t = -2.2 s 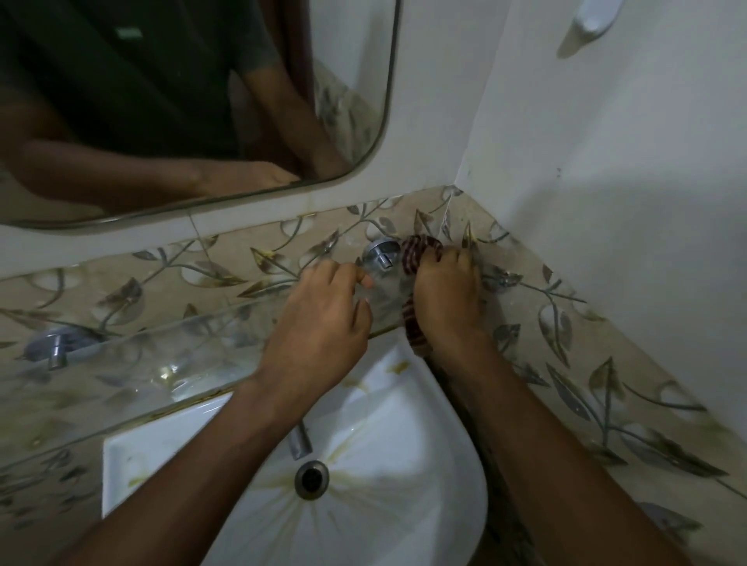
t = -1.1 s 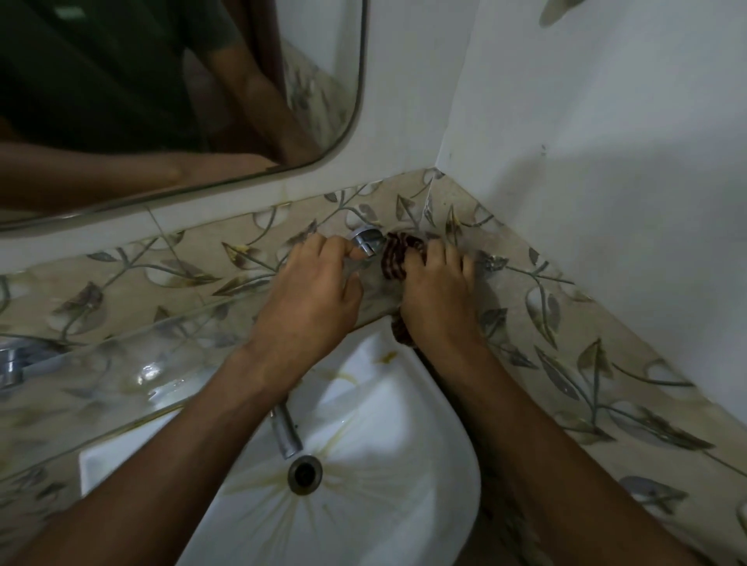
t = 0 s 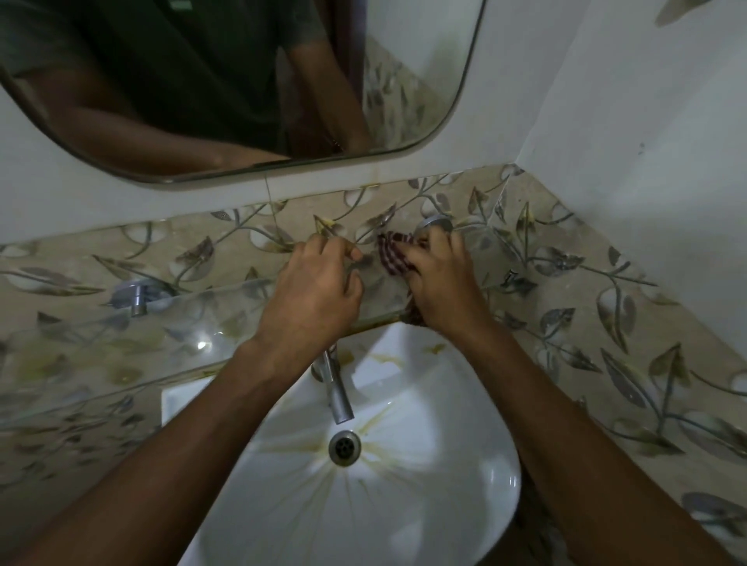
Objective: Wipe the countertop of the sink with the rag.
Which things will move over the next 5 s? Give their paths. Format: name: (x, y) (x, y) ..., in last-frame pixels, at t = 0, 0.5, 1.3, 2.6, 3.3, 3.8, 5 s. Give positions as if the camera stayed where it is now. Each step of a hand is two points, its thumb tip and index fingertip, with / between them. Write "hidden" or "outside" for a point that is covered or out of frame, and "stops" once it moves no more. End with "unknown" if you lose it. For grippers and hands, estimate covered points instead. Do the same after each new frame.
maroon striped rag: (396, 257) (383, 272) (378, 267) (352, 316) (407, 323) (419, 322) (299, 300)
left hand: (354, 272)/(357, 253) (336, 275)/(340, 257) (314, 279)/(330, 259) (297, 278)/(313, 258) (298, 278)/(319, 256) (272, 278)/(294, 255) (179, 299)/(194, 283)
right hand: (411, 270)/(402, 249) (400, 285)/(388, 263) (399, 273)/(383, 253) (370, 320)/(341, 299) (406, 288)/(383, 268) (419, 288)/(394, 263) (316, 301)/(284, 278)

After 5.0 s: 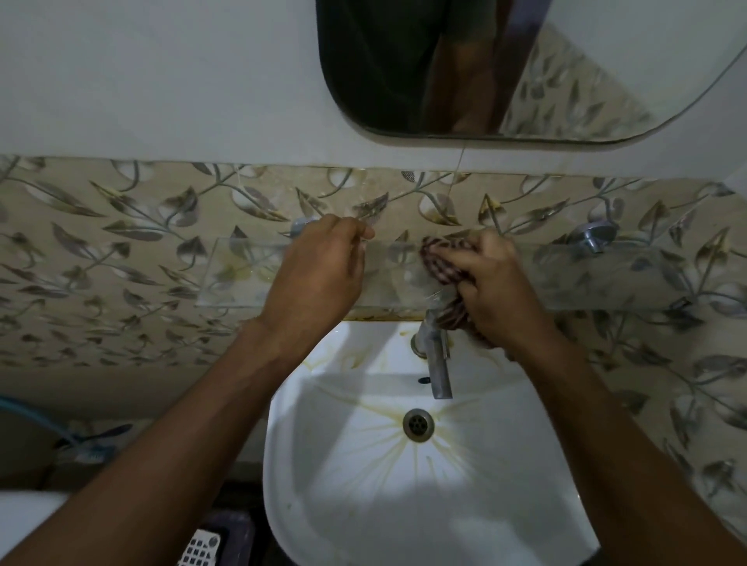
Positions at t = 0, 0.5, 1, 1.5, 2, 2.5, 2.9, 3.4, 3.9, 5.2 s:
maroon striped rag: (446, 271) (422, 282) (397, 295) (405, 296) (359, 300) (276, 277) (272, 302) (247, 310) (243, 314) (275, 361)
left hand: (356, 242)/(367, 231) (326, 259)/(362, 228) (313, 238)/(328, 228) (290, 238)/(306, 232) (266, 242)/(285, 233) (225, 247)/(243, 232) (172, 253)/(198, 235) (155, 259)/(178, 239) (139, 270)/(164, 241) (279, 241)/(294, 231)
right hand: (462, 276)/(437, 247) (428, 262)/(411, 234) (398, 256)/(382, 230) (415, 261)/(393, 232) (361, 252)/(357, 232) (294, 288)/(281, 252) (280, 264)/(262, 236) (243, 257)/(223, 240) (231, 255)/(210, 237) (282, 280)/(280, 258)

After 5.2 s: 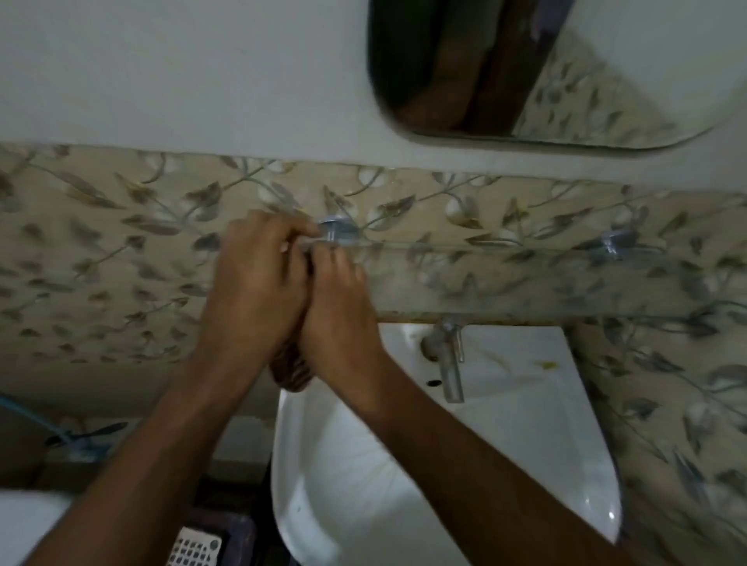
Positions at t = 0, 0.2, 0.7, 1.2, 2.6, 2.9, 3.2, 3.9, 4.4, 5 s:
maroon striped rag: (291, 364) (361, 320) (500, 334) (609, 336) (478, 258) (392, 311) (340, 263) (221, 336) (225, 349) (246, 296)
left hand: (299, 242)/(314, 232) (331, 246)/(347, 234) (523, 265)/(533, 259) (608, 269)/(616, 262) (412, 241)/(426, 228) (317, 242)/(331, 227) (231, 263)/(243, 245) (167, 275)/(183, 252) (174, 280)/(195, 254) (158, 299)/(193, 256)
right hand: (299, 281)/(296, 259) (383, 278)/(374, 259) (542, 283)/(534, 271) (660, 290)/(654, 284) (495, 267)/(493, 248) (413, 273)/(402, 244) (358, 270)/(354, 236) (209, 282)/(202, 269) (215, 297)/(204, 271) (268, 295)/(261, 258)

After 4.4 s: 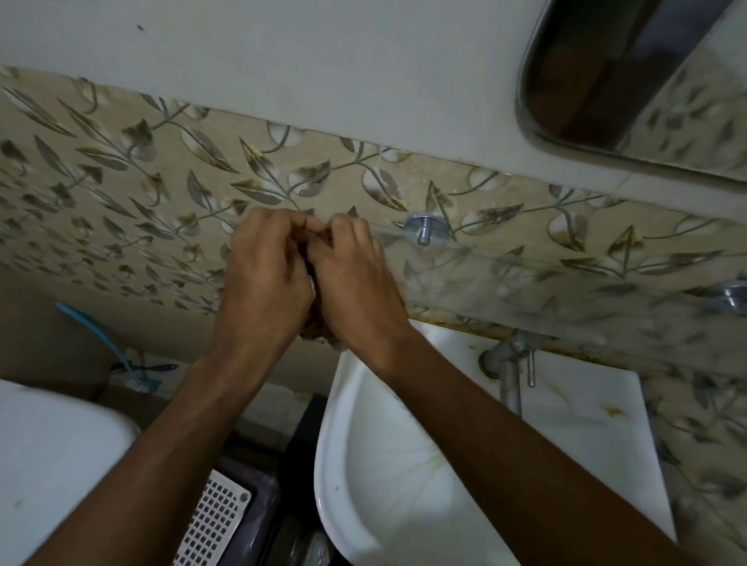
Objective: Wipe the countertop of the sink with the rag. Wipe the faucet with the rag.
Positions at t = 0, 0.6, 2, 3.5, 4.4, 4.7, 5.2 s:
maroon striped rag: (316, 321) (344, 275) (436, 398) (373, 321) (484, 366) (480, 368) (471, 365)
left hand: (291, 247)/(313, 226) (271, 261)/(308, 228) (376, 382)/(383, 384) (364, 351)/(366, 345) (385, 361)/(392, 347) (400, 365)/(406, 351) (456, 363)/(466, 353)
right hand: (318, 270)/(313, 243) (364, 279)/(365, 241) (451, 364)/(451, 350) (363, 350)/(369, 324) (430, 352)/(456, 347) (435, 352)/(453, 354) (435, 373)/(448, 348)

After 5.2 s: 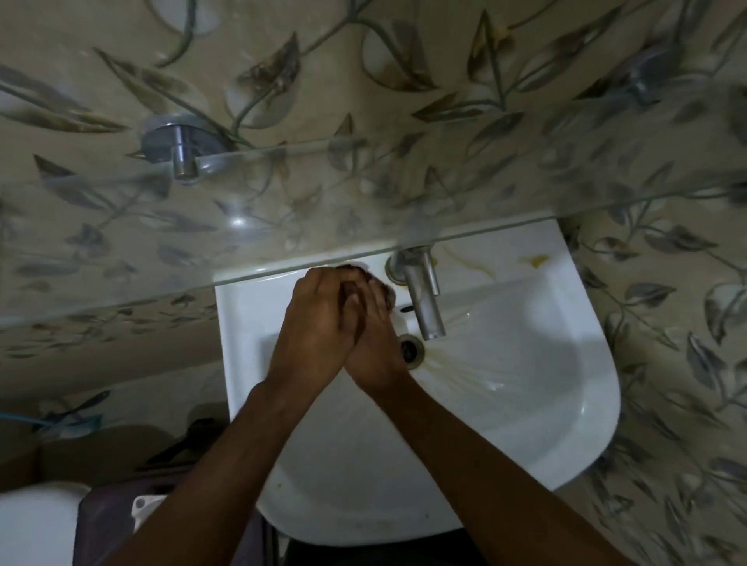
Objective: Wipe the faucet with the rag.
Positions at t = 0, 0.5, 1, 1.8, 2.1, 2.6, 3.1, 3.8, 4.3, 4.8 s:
maroon striped rag: (376, 285) (389, 301) (445, 273) (429, 288) (435, 291) (433, 291) (434, 291) (435, 281) (437, 286) (407, 257)
left hand: (348, 299)/(357, 281) (378, 328)/(387, 304) (413, 336)/(410, 305) (424, 339)/(416, 304) (417, 338)/(413, 301) (407, 324)/(401, 289) (387, 326)/(397, 289) (389, 331)/(400, 293) (383, 336)/(392, 296) (378, 345)/(383, 304)
right hand: (340, 311)/(343, 276) (388, 324)/(400, 288) (418, 307)/(424, 270) (429, 246)/(417, 237) (428, 248)/(414, 240) (427, 244)/(412, 240) (422, 238)/(406, 228) (426, 224)/(412, 227) (425, 217)/(409, 215) (424, 270)/(403, 259)

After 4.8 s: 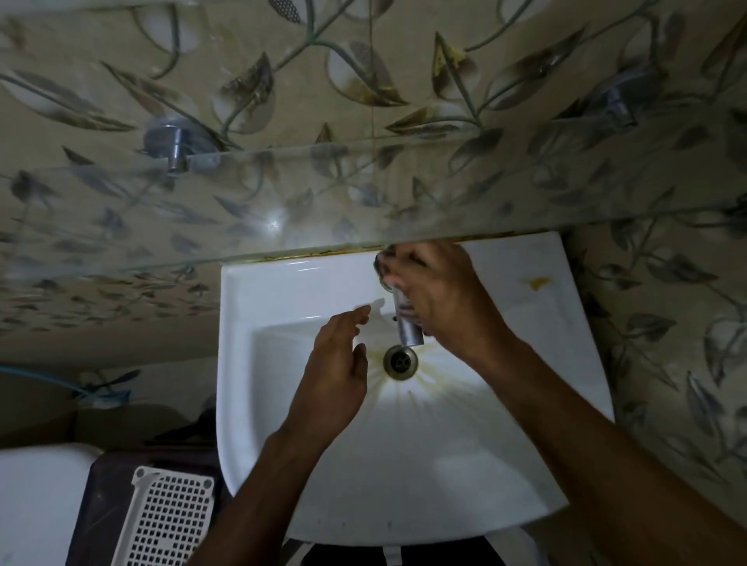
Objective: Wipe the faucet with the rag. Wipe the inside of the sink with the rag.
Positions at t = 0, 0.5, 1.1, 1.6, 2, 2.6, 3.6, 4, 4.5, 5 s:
maroon striped rag: (386, 263) (404, 348) (420, 362) (413, 382) (431, 382) (488, 275) (552, 297) (545, 271) (554, 426) (552, 445)
left hand: (357, 346)/(366, 307) (357, 351)/(362, 310) (369, 330)/(375, 294) (382, 343)/(392, 331) (391, 363)/(398, 354) (441, 381)/(451, 362) (532, 334)/(534, 286) (553, 346)/(557, 304) (534, 384)/(551, 345) (558, 437)/(581, 408)
right hand: (400, 276)/(384, 265) (414, 298)/(417, 264) (429, 285)/(411, 287) (423, 302)/(415, 301) (444, 307)/(429, 309) (486, 301)/(489, 278) (538, 338)/(554, 303) (546, 300)/(549, 277) (589, 429)/(590, 398) (570, 449)/(582, 422)

